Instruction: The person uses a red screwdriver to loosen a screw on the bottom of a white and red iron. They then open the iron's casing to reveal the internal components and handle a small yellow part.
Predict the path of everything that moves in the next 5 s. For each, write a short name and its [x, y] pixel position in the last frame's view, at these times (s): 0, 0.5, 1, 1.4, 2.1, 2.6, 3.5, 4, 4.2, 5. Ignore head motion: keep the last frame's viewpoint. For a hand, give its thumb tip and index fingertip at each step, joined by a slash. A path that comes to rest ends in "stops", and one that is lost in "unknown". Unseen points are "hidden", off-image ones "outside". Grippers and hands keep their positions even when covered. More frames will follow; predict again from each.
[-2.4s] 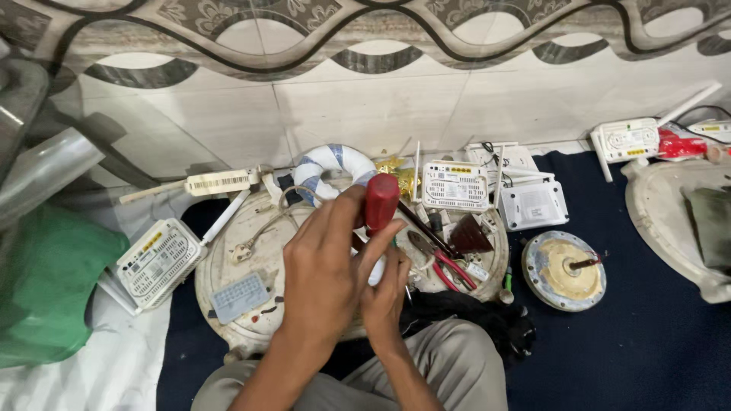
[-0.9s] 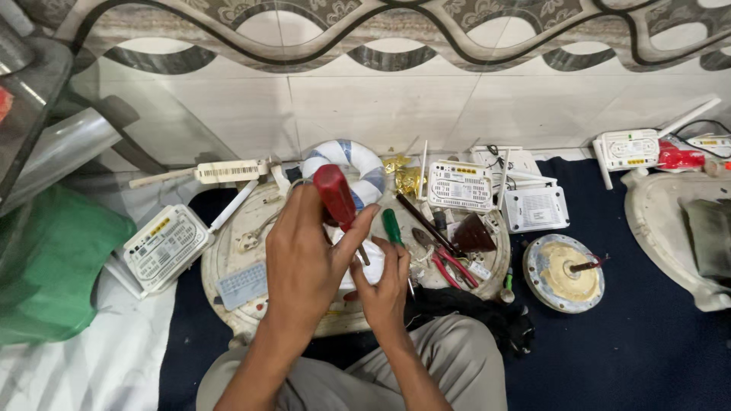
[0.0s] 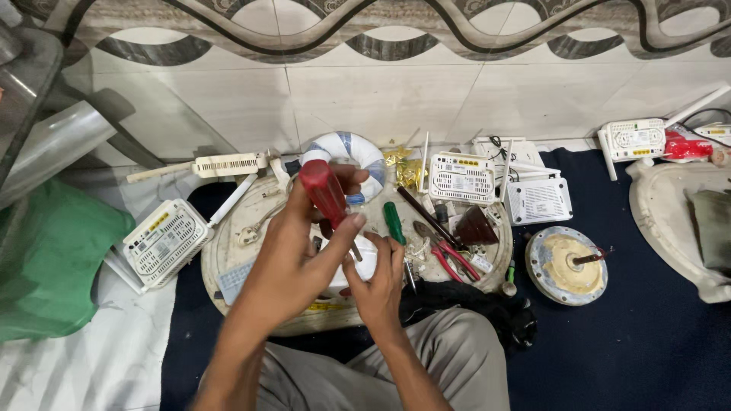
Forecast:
long red-handled screwdriver: [335, 213] [343, 208] [350, 204] [349, 207] [349, 195] [341, 198] [360, 193] [365, 194] [374, 197] [365, 193]
left hand: [361, 221]/[349, 170] [370, 214]/[333, 179] [383, 207]/[340, 164] [366, 222]/[348, 173] [373, 196]/[328, 141] [367, 205]/[325, 121] [386, 197]/[361, 131] [382, 198]/[362, 143] [391, 210]/[376, 149] [396, 194]/[368, 133]

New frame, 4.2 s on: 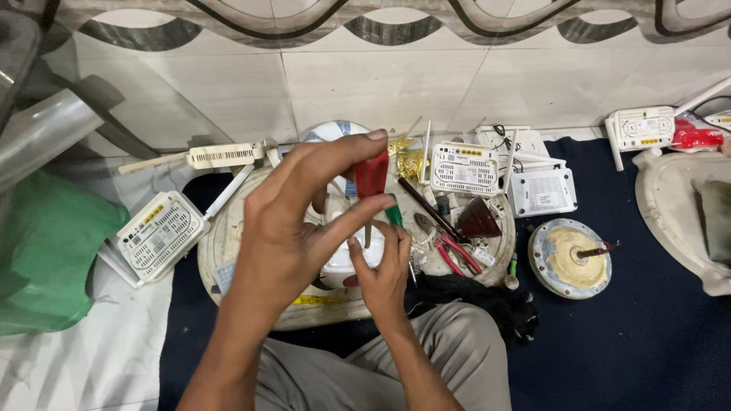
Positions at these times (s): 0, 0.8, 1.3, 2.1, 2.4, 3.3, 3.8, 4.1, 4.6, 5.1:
long red-handled screwdriver: [370, 190] [360, 185] [356, 176] [343, 168] [340, 187] [334, 174] [339, 176] [339, 174] [337, 173] [344, 174]
left hand: [388, 202]/[372, 138] [393, 186]/[363, 120] [362, 197]/[361, 133] [358, 184]/[356, 109] [370, 184]/[351, 101] [358, 169]/[336, 97] [345, 178]/[337, 104] [360, 176]/[345, 92] [340, 169]/[328, 88] [351, 177]/[348, 108]

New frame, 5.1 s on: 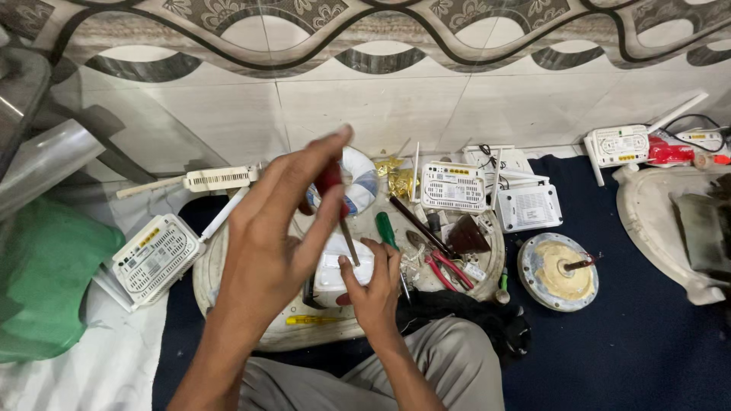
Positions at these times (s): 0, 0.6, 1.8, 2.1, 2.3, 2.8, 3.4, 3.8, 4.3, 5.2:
long red-handled screwdriver: [336, 200] [330, 198] [331, 200] [338, 206] [329, 209] [330, 206] [324, 209] [320, 210] [315, 208] [325, 210]
left hand: [343, 202]/[339, 140] [350, 189]/[317, 126] [353, 198]/[310, 131] [359, 218]/[334, 169] [354, 216]/[329, 167] [348, 216]/[316, 182] [353, 219]/[338, 172] [342, 215]/[302, 176] [326, 217]/[288, 183] [343, 222]/[316, 180]

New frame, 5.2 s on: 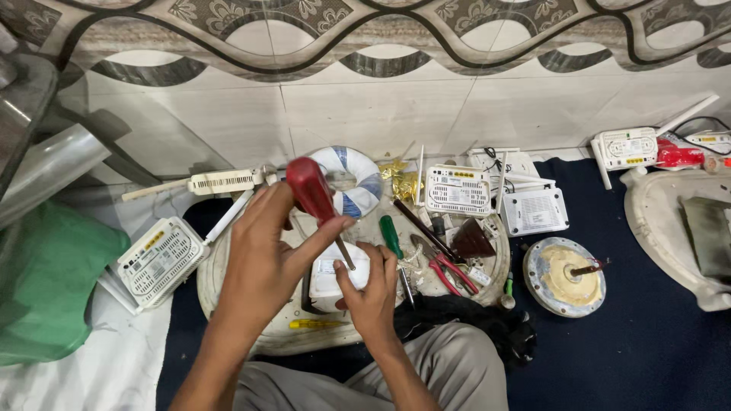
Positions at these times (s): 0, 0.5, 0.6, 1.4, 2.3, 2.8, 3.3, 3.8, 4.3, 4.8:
long red-handled screwdriver: [324, 215] [320, 211] [316, 210] [314, 210] [321, 200] [309, 204] [308, 203] [302, 208] stops
left hand: [342, 226]/[315, 185] [338, 219]/[311, 196] [341, 220]/[315, 179] [335, 222]/[316, 182] [331, 225]/[325, 186] [337, 229]/[325, 183] [333, 230]/[321, 182] [331, 234]/[320, 195] [329, 238]/[315, 186] [331, 240]/[311, 186]

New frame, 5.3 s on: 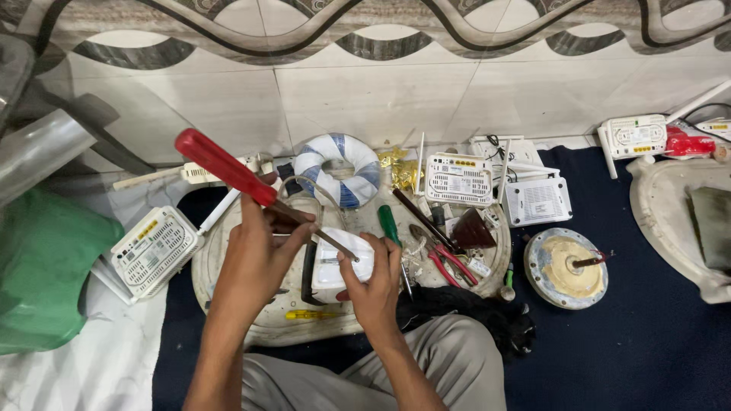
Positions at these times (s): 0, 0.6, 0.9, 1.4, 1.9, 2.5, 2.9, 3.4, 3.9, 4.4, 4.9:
long red-handled screwdriver: [268, 198] [239, 193] [248, 205] [273, 203] [327, 220] [409, 247] [416, 261] [393, 250] [384, 267] stops
white and red clothes iron: [336, 272] [333, 274] [331, 274] [331, 273] [341, 273] [327, 275] [329, 277] [329, 287] [331, 270] [347, 265] [352, 263]
white plastic iron back cover: [342, 258] [336, 261] [334, 261] [334, 260] [347, 259] [327, 260] [327, 262] [326, 275] [329, 256] [335, 242] [341, 244]
left hand: [307, 227]/[270, 179] [287, 220]/[250, 185] [287, 222]/[247, 187] [291, 217]/[263, 188] [335, 237]/[330, 210] [419, 288]/[422, 267] [434, 293]/[427, 275] [413, 289]/[405, 271] [403, 277]/[404, 261] [336, 256]/[336, 238] [339, 261]/[339, 237]
right hand: [342, 257]/[361, 234] [333, 260]/[352, 234] [331, 261]/[344, 237] [334, 261]/[351, 235] [341, 262]/[354, 235] [317, 273]/[348, 236] [317, 275]/[355, 241] [322, 285]/[353, 250] [321, 273]/[355, 235] [335, 283]/[380, 237] [394, 269]/[376, 282]

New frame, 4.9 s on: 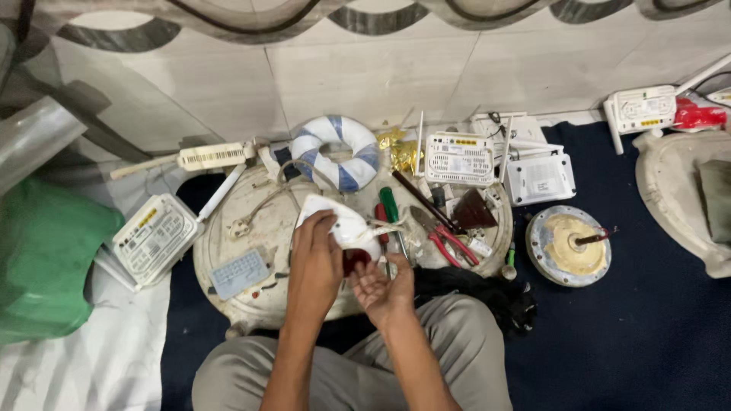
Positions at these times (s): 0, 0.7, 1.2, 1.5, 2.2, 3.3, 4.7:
white and red clothes iron: [346, 243] [320, 235] [342, 208] [334, 220] [352, 219] [361, 236] [367, 227]
white plastic iron back cover: [335, 224] [299, 233] [289, 280] [307, 297] [326, 299] [288, 253] [332, 236]
left hand: [333, 242]/[332, 217] [285, 246]/[282, 224] [283, 261]/[289, 246] [299, 263]/[314, 251] [315, 290]/[322, 280] [290, 287]/[286, 285] [317, 271]/[309, 251]
right hand: [390, 250]/[373, 263] [344, 227]/[333, 234] [316, 248]/[329, 227] [308, 275]/[315, 255] [325, 253]/[330, 235] [365, 222]/[359, 222] [341, 253]/[340, 239]

